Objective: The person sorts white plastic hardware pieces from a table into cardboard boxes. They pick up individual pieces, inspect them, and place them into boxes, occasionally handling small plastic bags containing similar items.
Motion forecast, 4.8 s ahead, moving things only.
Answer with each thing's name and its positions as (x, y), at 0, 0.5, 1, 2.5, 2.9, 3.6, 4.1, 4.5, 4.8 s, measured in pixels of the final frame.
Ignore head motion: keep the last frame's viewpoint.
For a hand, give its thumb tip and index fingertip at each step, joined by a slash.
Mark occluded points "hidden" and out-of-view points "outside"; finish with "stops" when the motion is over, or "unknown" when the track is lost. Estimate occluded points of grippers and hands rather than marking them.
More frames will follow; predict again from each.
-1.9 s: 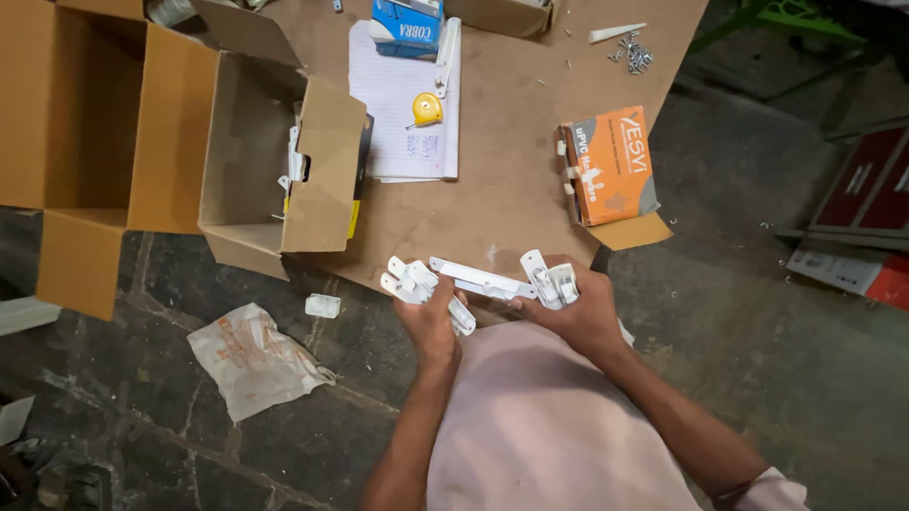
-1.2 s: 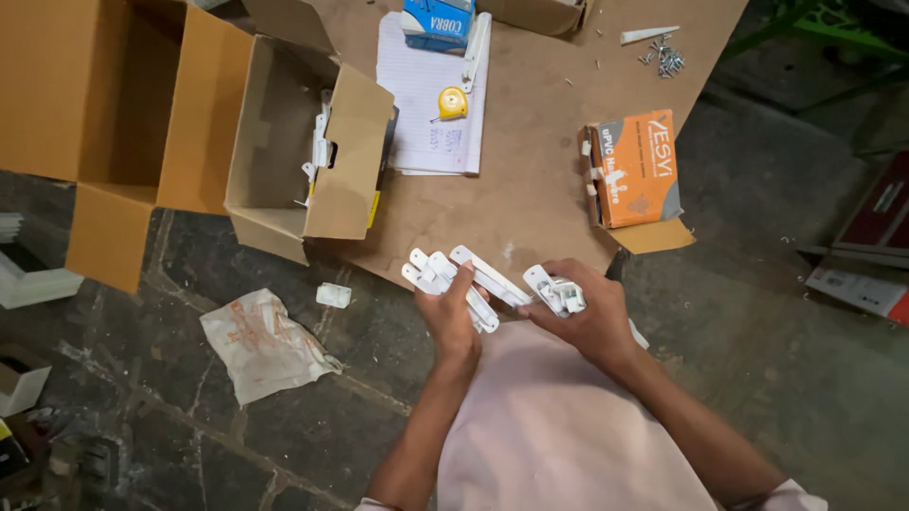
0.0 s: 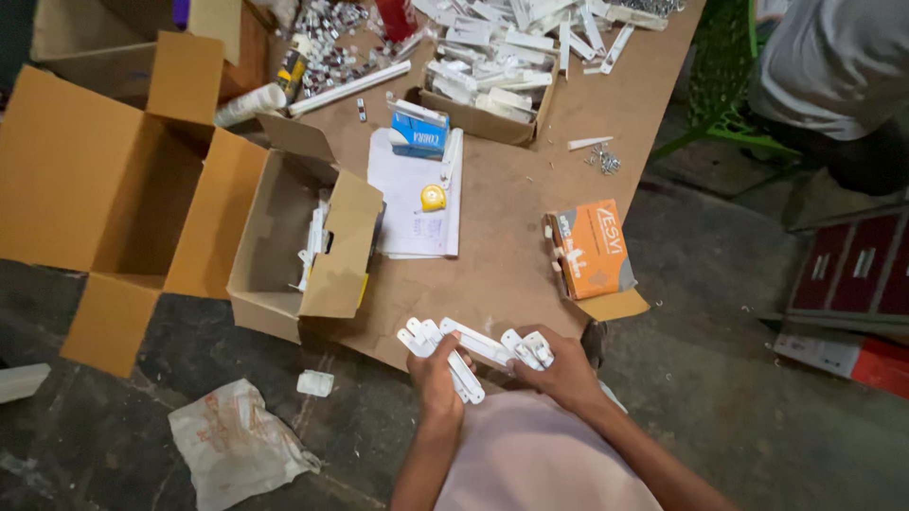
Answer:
bunch of white plastic handles: (436, 352) (437, 348) (420, 366) (438, 354) (432, 357) (456, 359) (448, 357) (453, 360) (458, 351)
white plastic window handle: (476, 342) (478, 335) (470, 344) (513, 365) (524, 319) (507, 308) (551, 322) (541, 322) (336, 245)
small bunch of white plastic handles: (530, 349) (529, 342) (523, 334) (587, 342) (570, 327) (521, 296) (567, 356) (562, 350) (379, 273)
left hand: (455, 335)/(446, 335) (455, 332)/(445, 326) (435, 346)/(427, 345) (460, 350)/(448, 320) (453, 345)/(441, 341) (471, 358)/(455, 348) (462, 355)/(449, 341) (469, 354)/(454, 339) (475, 347)/(463, 334)
right hand: (509, 365)/(513, 340) (513, 360)/(516, 333) (508, 358)/(506, 329) (557, 358)/(569, 333) (558, 337)/(564, 324) (513, 313)/(515, 297) (560, 349)/(541, 324) (546, 351)/(528, 321) (352, 277)/(356, 260)

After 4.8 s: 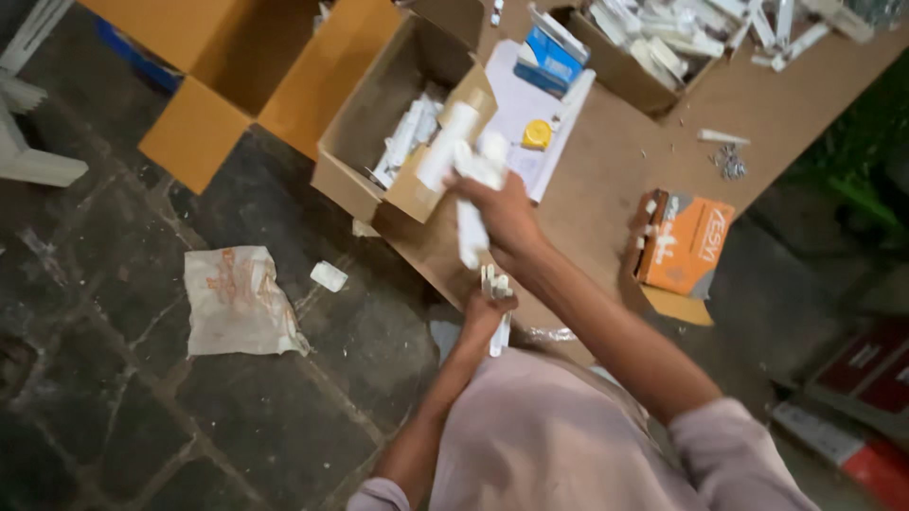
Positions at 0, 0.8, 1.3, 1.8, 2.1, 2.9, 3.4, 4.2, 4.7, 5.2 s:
bunch of white plastic handles: (497, 298) (484, 298) (505, 330) (501, 316) (493, 310) (385, 239) hidden hidden hidden hidden
small bunch of white plastic handles: (479, 192) (550, 324) (611, 335) (598, 324) (599, 322) hidden hidden hidden hidden hidden
left hand: (516, 300)/(508, 284) (509, 303)/(513, 294) (544, 362)/(528, 320) (542, 337)/(529, 305) (536, 331)/(519, 299) (370, 211)/(376, 205) (336, 109)/(326, 95) (533, 386)/(525, 381) (565, 367)/(548, 361) (578, 317)/(568, 314)
right hand: (453, 185)/(458, 169) (590, 297)/(537, 274) (642, 334)/(606, 280) (634, 337)/(594, 280) (641, 325)/(596, 278) (588, 218)/(559, 197) (683, 294)/(661, 272) (583, 283)/(574, 274) (618, 300)/(611, 292) (633, 130)/(655, 101)

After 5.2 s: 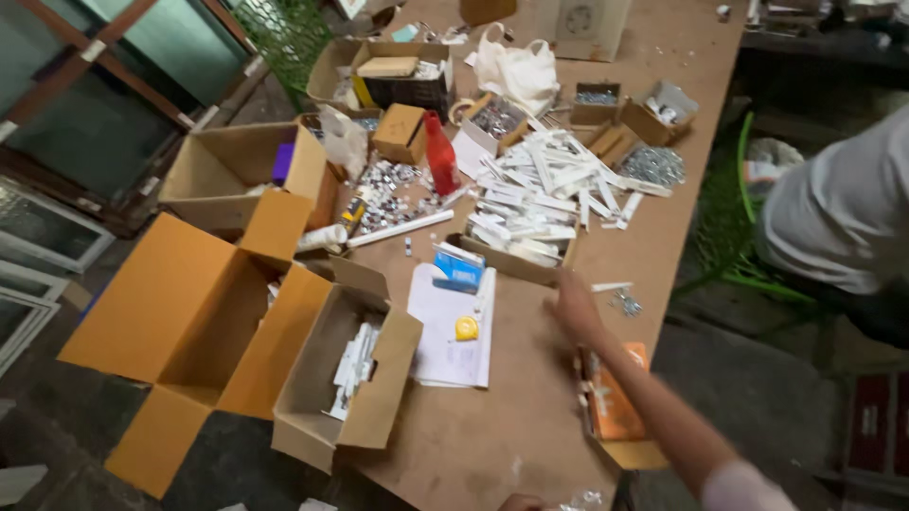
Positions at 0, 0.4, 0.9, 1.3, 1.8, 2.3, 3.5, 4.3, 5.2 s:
cardboard box full of wrapped handles: (520, 234) (522, 239) (530, 243) (534, 240) (527, 260) (528, 284) stops
handful of wrapped white handles: hidden hidden hidden hidden hidden (544, 306) (507, 445) (521, 447) (499, 452)
left hand: (575, 493)/(565, 491) (524, 393)/(519, 397) (510, 367)/(508, 371) (480, 387)/(480, 391) (443, 441)/(445, 441) (463, 506)/(470, 507) (472, 462)/(470, 462) (501, 444)/(503, 435) (463, 345)/(457, 335)
right hand: (548, 302)/(555, 276) (533, 262)/(539, 221) (539, 276)/(533, 236) (535, 273)/(537, 240) (524, 280)/(543, 247) (530, 342)/(563, 313) (563, 478)/(564, 457) (569, 488)/(573, 472) (578, 491)/(583, 483)

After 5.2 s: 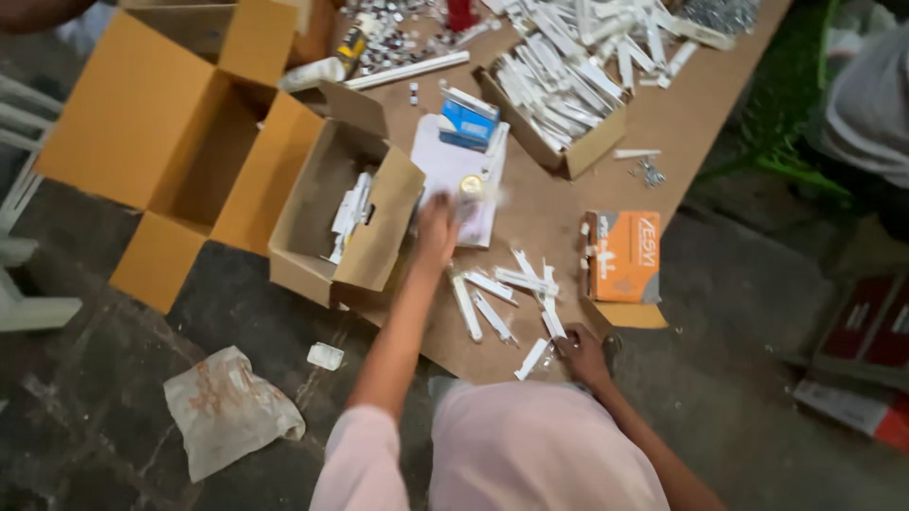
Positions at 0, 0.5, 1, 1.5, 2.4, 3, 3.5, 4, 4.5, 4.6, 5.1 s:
white plastic window handle: (552, 324) (544, 329) (541, 343) (546, 357) (483, 331) (493, 326) (415, 325) (207, 166) hidden hidden hidden
white plastic window handle: (531, 359) (531, 359) (531, 359) (531, 359) (521, 344) (521, 345) (434, 331) (209, 169) hidden hidden hidden
white plastic window handle: (548, 281) (548, 281) (548, 281) (548, 281) (548, 281) (548, 281) (548, 281) (548, 281) (539, 293) (529, 290) (559, 328)
left hand: (458, 199)/(453, 188) (527, 290)/(526, 277) (514, 335)/(518, 330) (533, 371)/(538, 361) (506, 346)/(498, 327) (509, 325)/(508, 308) (429, 315)/(423, 311) (243, 175)/(193, 158) (468, 280)/(464, 273) (501, 298)/(492, 284) (528, 334)/(544, 328)
right hand: (558, 339)/(563, 333) (560, 337)/(552, 333) (579, 343)/(556, 337) (570, 354)/(553, 350) (547, 368)/(543, 358) (538, 382)/(536, 374) (539, 328)/(538, 329) (551, 320)/(561, 304) (533, 307)/(552, 307) (536, 317)/(552, 312) (555, 381)/(577, 366)

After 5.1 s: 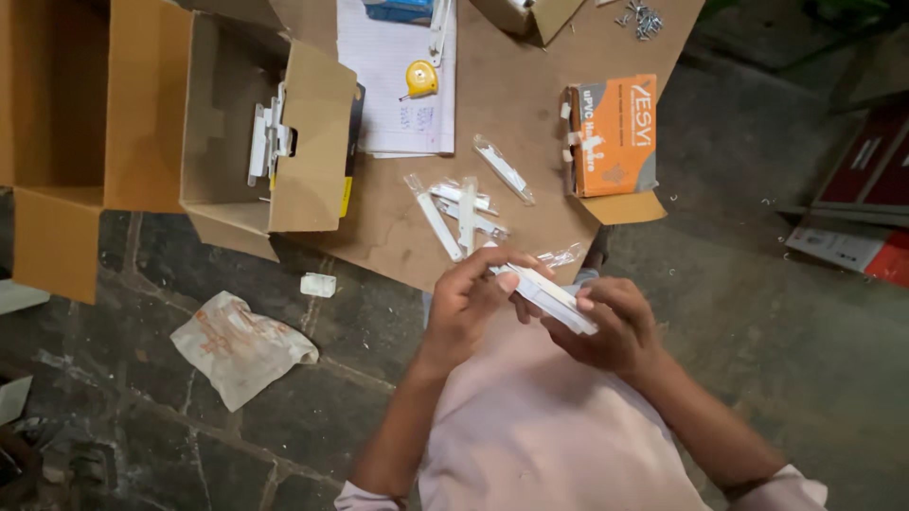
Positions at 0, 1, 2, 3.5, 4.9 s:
white plastic window handle: (547, 298) (212, 164) hidden hidden hidden
white plastic window handle: (503, 169) (503, 169) (499, 239) (508, 258) (578, 224)
white plastic window handle: (467, 213) (467, 213) hidden hidden (521, 250)
left hand: (510, 274)/(530, 261) (224, 198)/(209, 180) (470, 217)/(475, 206) (406, 262)/(439, 214) (519, 273)/(512, 247)
right hand: (550, 312)/(573, 299) (542, 294)/(549, 269) (534, 270)/(530, 251) (537, 242)/(510, 248) (550, 233)/(558, 225)

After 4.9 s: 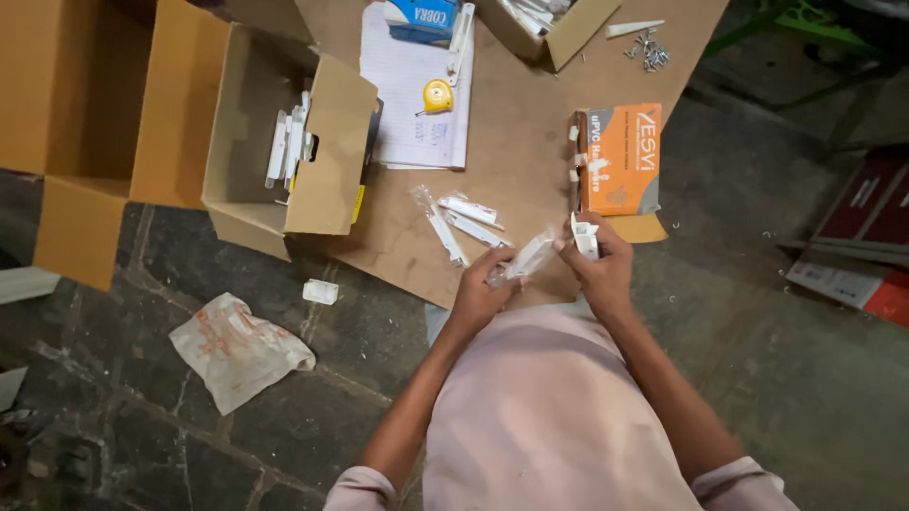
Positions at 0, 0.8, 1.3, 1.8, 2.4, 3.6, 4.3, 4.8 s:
white plastic window handle: (585, 237) (639, 239) (613, 249) (545, 280) (572, 343) (560, 301) (180, 94) hidden
white plastic window handle: (528, 257) (563, 229) (550, 258) (512, 313) (499, 283) (510, 296) (194, 154) hidden
left hand: (525, 281)/(519, 255) (526, 265)/(528, 251) (504, 274)/(515, 254) (394, 264)/(385, 270) (481, 268)/(509, 261) (487, 250)/(509, 265) (331, 193)/(318, 201) (444, 242)/(431, 247)
right hand: (558, 243)/(565, 236) (620, 241)/(620, 242) (609, 236)/(595, 239) (525, 296)/(519, 287) (532, 325)/(540, 322) (535, 323)/(537, 302) (194, 97)/(213, 74) (452, 187)/(456, 169)

